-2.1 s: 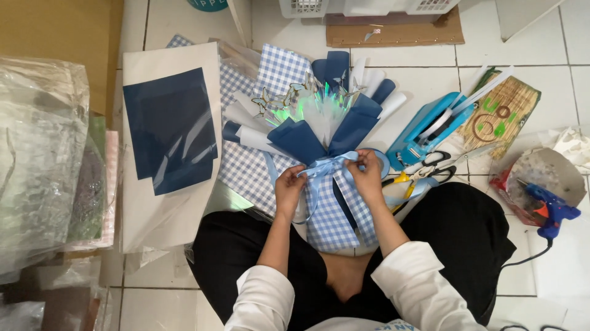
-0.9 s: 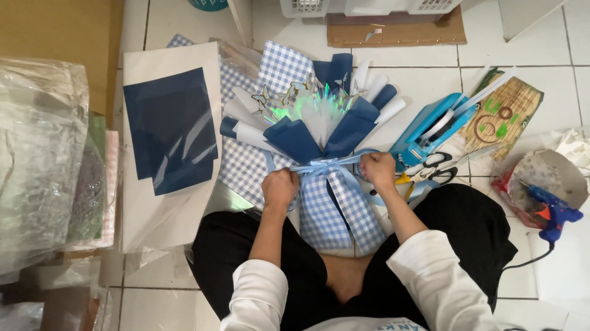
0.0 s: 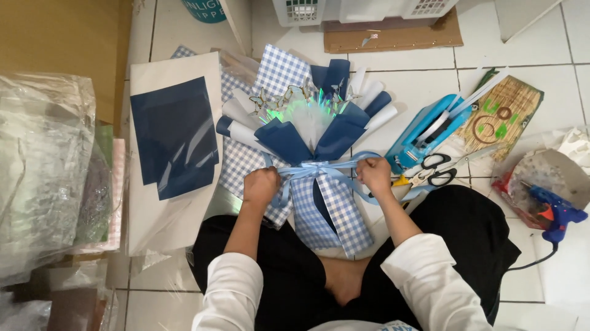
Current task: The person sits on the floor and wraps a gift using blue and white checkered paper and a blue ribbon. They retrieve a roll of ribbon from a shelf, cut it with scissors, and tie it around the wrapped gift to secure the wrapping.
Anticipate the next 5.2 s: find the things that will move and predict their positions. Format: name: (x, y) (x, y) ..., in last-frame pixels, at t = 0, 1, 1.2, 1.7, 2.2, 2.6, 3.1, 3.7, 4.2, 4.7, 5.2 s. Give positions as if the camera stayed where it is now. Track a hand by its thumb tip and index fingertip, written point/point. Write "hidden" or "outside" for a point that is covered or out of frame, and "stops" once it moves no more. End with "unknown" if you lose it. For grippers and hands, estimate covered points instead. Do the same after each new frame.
blue and checkered wrapped bouquet: (313, 152) (328, 166) (328, 166) (316, 158) (313, 159) (313, 159) (315, 161) stops
light blue ribbon bow: (313, 169) (330, 183) (325, 182) (326, 175) (311, 175) (313, 175) (317, 177) stops
blue hot glue gun: (559, 208) (559, 208) (551, 209) (553, 186) (343, 178) (344, 177) (528, 184) (565, 216) stops
left hand: (273, 178)/(270, 180) (344, 210)/(343, 210) (325, 242)/(321, 243) (326, 184)/(317, 167) (327, 193)/(317, 178) (327, 193)/(317, 180) (287, 183)/(291, 182) (316, 177)/(303, 170) (317, 179)/(307, 169) (319, 178)/(308, 169) (317, 168)/(304, 167)
right hand: (362, 164)/(356, 172) (465, 213)/(463, 210) (539, 212)/(549, 229) (528, 192)/(540, 199) (340, 187)/(350, 183) (339, 185)/(351, 185) (512, 198)/(530, 196) (331, 180)/(331, 178) (325, 173)/(326, 173) (324, 168)/(328, 171) (327, 183)/(321, 175)

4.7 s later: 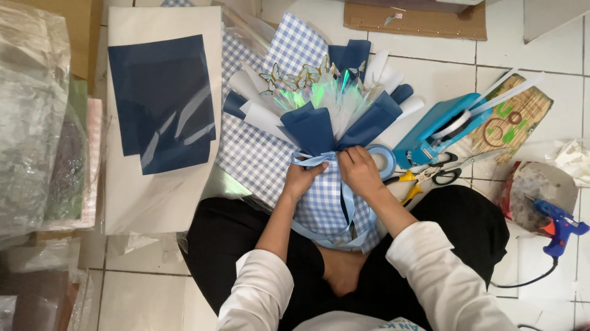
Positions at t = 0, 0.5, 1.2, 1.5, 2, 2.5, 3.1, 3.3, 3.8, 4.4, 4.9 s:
light blue ribbon bow: (328, 158) (333, 159) (336, 158) (334, 156) (339, 161) (344, 174) (347, 187) (348, 190) (352, 201) stops
black-handled scissors: (459, 165) (459, 165) (459, 165) (459, 165) (456, 158) (472, 152) outside outside outside outside outside
left hand: (331, 164)/(317, 152) (333, 154)/(314, 150) (324, 190)/(322, 188) (349, 209)/(343, 206) (336, 213)/(346, 216) (345, 264)/(358, 265) (357, 297)/(356, 296) (356, 301)/(362, 302) outside outside outside
right hand: (339, 154)/(342, 158) (342, 171)/(336, 162) (376, 179)/(374, 179) (364, 198)/(368, 195) (438, 161)/(443, 158) (472, 148)/(476, 154) outside outside outside outside outside

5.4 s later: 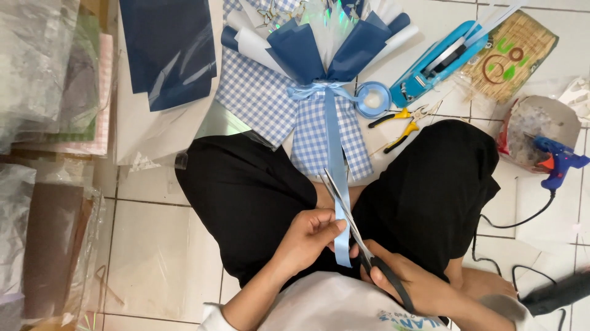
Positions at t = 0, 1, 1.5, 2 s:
light blue ribbon bow: (327, 89) (326, 89) (323, 93) (315, 90)
black-handled scissors: (360, 244) (391, 131) (390, 108) (390, 108)
left hand: (347, 221)/(340, 240) (286, 154)/(278, 126) (293, 105)/(293, 91) (300, 100)/(299, 93)
right hand: (371, 266)/(349, 261) (386, 155)/(395, 149) (349, 90)/(351, 84) (331, 90)/(330, 96)

